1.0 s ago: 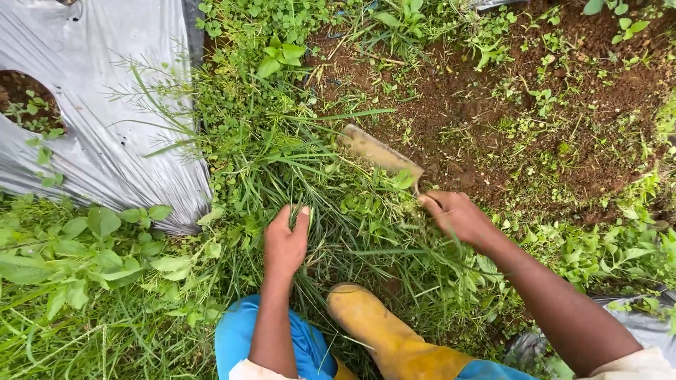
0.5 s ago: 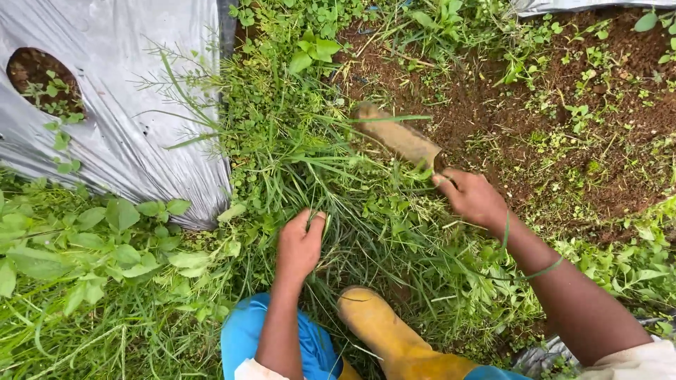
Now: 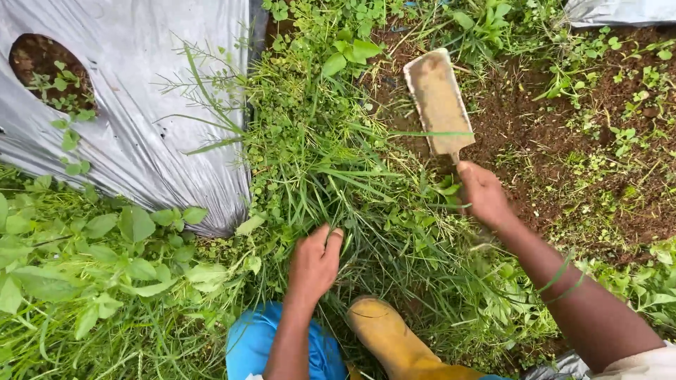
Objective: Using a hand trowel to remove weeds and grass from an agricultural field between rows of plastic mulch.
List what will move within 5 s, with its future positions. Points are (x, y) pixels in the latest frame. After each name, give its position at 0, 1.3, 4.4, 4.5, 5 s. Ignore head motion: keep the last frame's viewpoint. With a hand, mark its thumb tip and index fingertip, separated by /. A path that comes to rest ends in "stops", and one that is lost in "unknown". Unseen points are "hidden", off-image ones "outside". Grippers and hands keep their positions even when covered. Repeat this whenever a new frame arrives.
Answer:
flat-bladed metal hand trowel: (441, 109) (397, 164) (464, 165) (440, 186) (442, 149)
clump of long green grass: (333, 222) (323, 233) hidden hidden hidden
left hand: (333, 230)/(338, 258) (334, 246)/(331, 248) outside outside (348, 283)/(298, 249)
right hand: (455, 168)/(453, 193) (432, 198)/(429, 209) (483, 211)/(473, 230) (476, 229)/(468, 236) (472, 194)/(467, 218)

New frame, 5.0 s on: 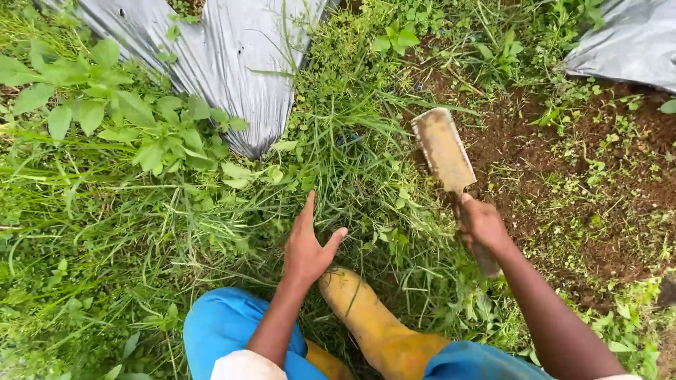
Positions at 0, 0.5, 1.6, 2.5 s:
flat-bladed metal hand trowel: (447, 156) (457, 132) (446, 136) (410, 156)
left hand: (343, 232)/(308, 194) (291, 232)/(294, 221) (295, 224)/(279, 208) (293, 220)/(280, 206)
right hand: (463, 200)/(455, 222) (450, 175)/(438, 194) (435, 185)/(428, 205) (437, 203)/(431, 217)

